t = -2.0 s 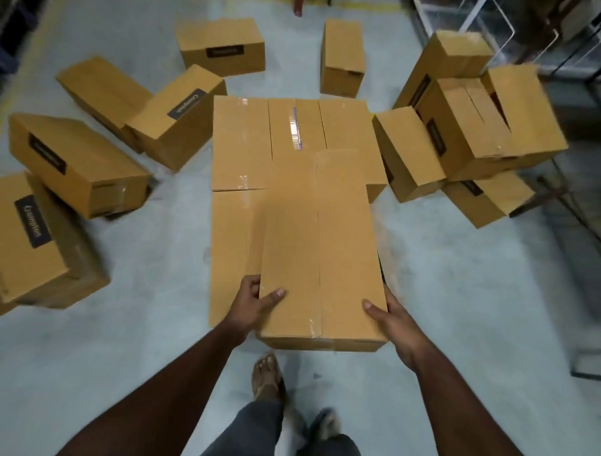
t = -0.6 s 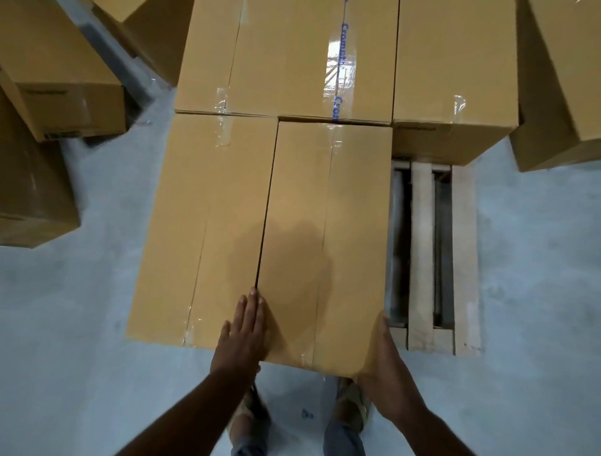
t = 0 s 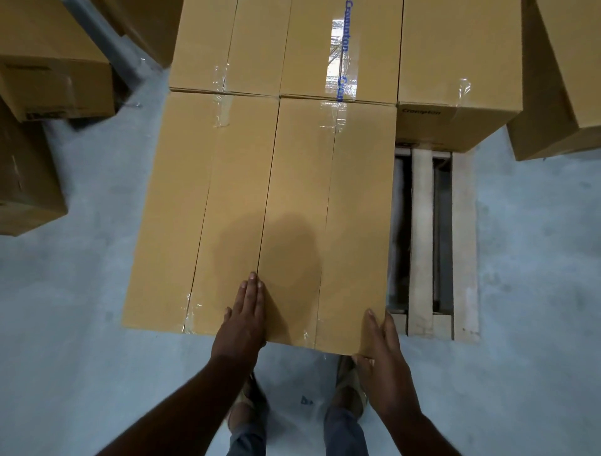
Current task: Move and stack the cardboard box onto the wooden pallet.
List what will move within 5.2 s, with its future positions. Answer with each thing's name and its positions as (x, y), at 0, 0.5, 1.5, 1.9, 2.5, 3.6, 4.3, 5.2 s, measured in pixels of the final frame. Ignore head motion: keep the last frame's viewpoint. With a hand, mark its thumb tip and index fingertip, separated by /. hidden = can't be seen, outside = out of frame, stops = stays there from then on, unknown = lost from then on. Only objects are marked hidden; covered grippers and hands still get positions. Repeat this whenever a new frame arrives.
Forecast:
left hand: (267, 338)/(256, 281) (265, 344)/(256, 283) outside outside outside outside outside unknown
right hand: (356, 355)/(371, 310) (357, 357)/(369, 308) outside outside outside outside outside unknown

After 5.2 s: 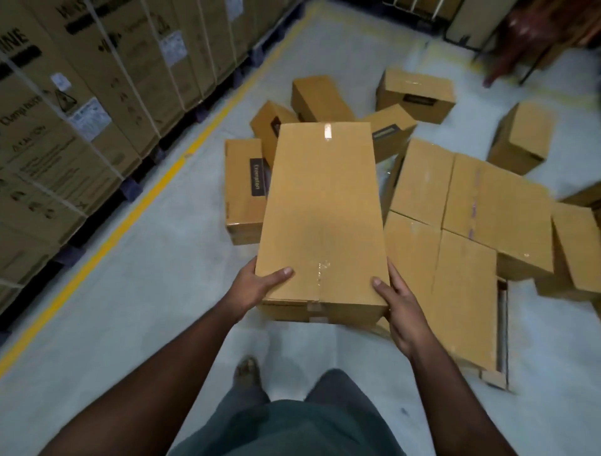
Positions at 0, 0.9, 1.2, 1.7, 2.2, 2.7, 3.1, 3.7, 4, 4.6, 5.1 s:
brown cardboard box: (324, 218) outside outside (556, 328) (532, 321) (527, 323) (526, 319) (524, 312) stops
left hand: (291, 271)/(281, 261) outside/(581, 374) outside/(584, 373) (566, 369)/(534, 348) (519, 367)/(501, 342) (502, 378)/(497, 340) (498, 371)/(497, 341) (529, 388)/(516, 370) (595, 415)/(580, 400) (500, 428)/(494, 413) (342, 309)/(342, 300)
right hand: (373, 280)/(385, 258) outside outside (600, 394)/(596, 376) (573, 384)/(569, 368) (555, 391)/(564, 366) (553, 391)/(558, 361) (590, 406)/(582, 380) outside (558, 409)/(552, 398) (406, 283)/(401, 278)

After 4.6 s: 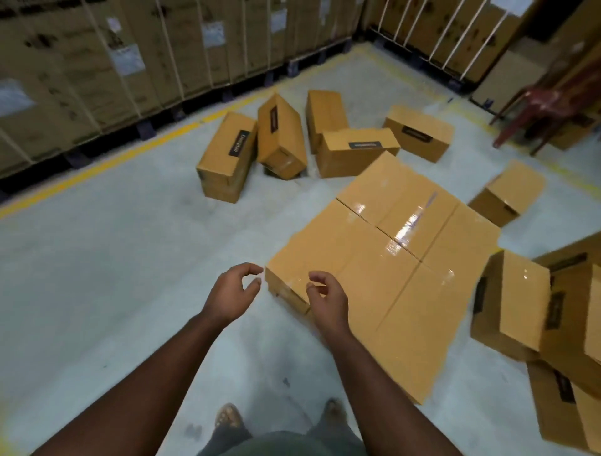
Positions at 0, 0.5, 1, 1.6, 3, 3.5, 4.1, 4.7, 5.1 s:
brown cardboard box: (227, 155) (227, 155) (227, 155) (227, 155) (195, 136) (212, 109) (290, 145) (374, 144) (390, 158)
left hand: (257, 281)/(261, 273) (196, 179)/(201, 176) (168, 109)/(172, 109) (186, 119)/(188, 118) (172, 122)/(169, 128) (167, 83)/(167, 88) (230, 134)/(241, 122) (336, 137)/(339, 121) (367, 152)/(367, 140)
right hand: (310, 286)/(308, 276) (256, 184)/(254, 180) (202, 112)/(203, 110) (200, 122)/(207, 122) (195, 134)/(204, 135) (193, 105)/(213, 110) (264, 164)/(296, 166) (362, 174)/(382, 172) (387, 182)/(402, 180)

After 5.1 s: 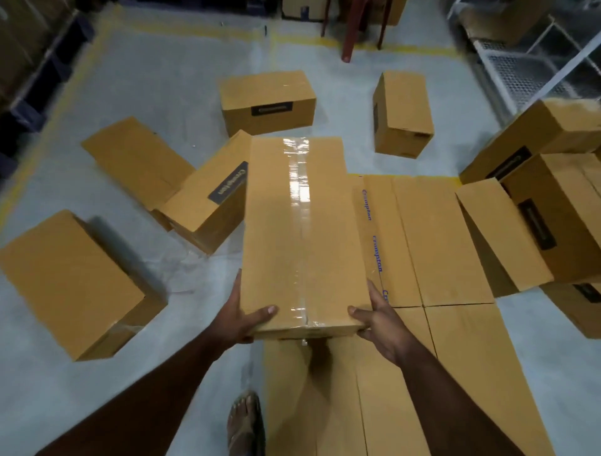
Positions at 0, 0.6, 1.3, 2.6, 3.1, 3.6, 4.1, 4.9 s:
brown cardboard box: (80, 285) (80, 285) (80, 285) (80, 285) (80, 285) (80, 285) (80, 285) (60, 281)
left hand: (280, 308)/(253, 264) (285, 284)/(265, 259) (271, 302)/(279, 298) (240, 356)/(238, 356) outside outside outside (29, 321)/(32, 332)
right hand: (347, 312)/(359, 277) (345, 291)/(354, 272) (357, 305)/(351, 302) (297, 363)/(294, 357) outside outside outside (77, 291)/(101, 284)

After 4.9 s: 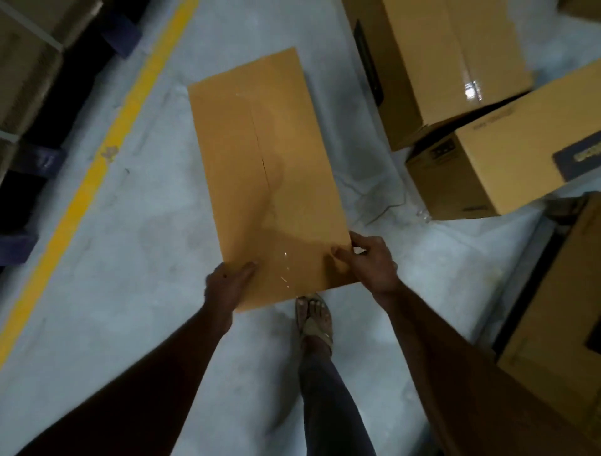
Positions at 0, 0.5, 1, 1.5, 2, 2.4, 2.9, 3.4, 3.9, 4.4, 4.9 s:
brown cardboard box: (270, 179) outside hidden hidden hidden hidden outside outside outside outside outside
left hand: (261, 259)/(246, 258) outside unknown

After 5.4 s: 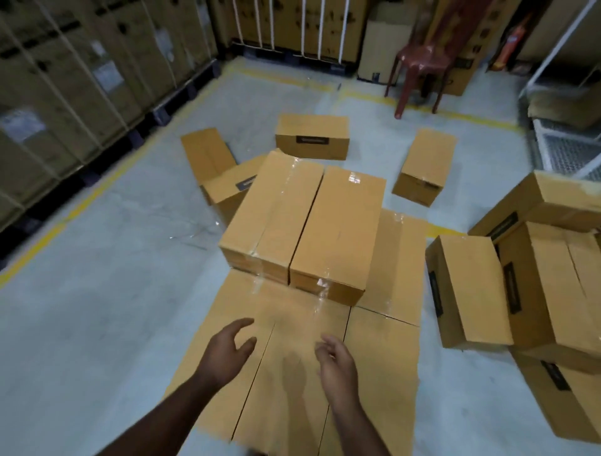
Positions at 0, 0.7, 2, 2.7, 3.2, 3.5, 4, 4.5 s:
brown cardboard box: (208, 155) (208, 155) (208, 155) (208, 155) (208, 156) (195, 142) (134, 108) (53, 123)
left hand: (254, 343)/(253, 324) outside (26, 147)/(31, 145) (174, 123)/(174, 127) (206, 165)/(206, 178) (176, 143)/(175, 147) (90, 97)/(94, 98) outside
right hand: (316, 348)/(318, 338) outside (53, 132)/(58, 129) (189, 120)/(188, 119) (224, 162)/(238, 167) (206, 141)/(214, 147) (133, 99)/(147, 100) (34, 113)/(60, 110)

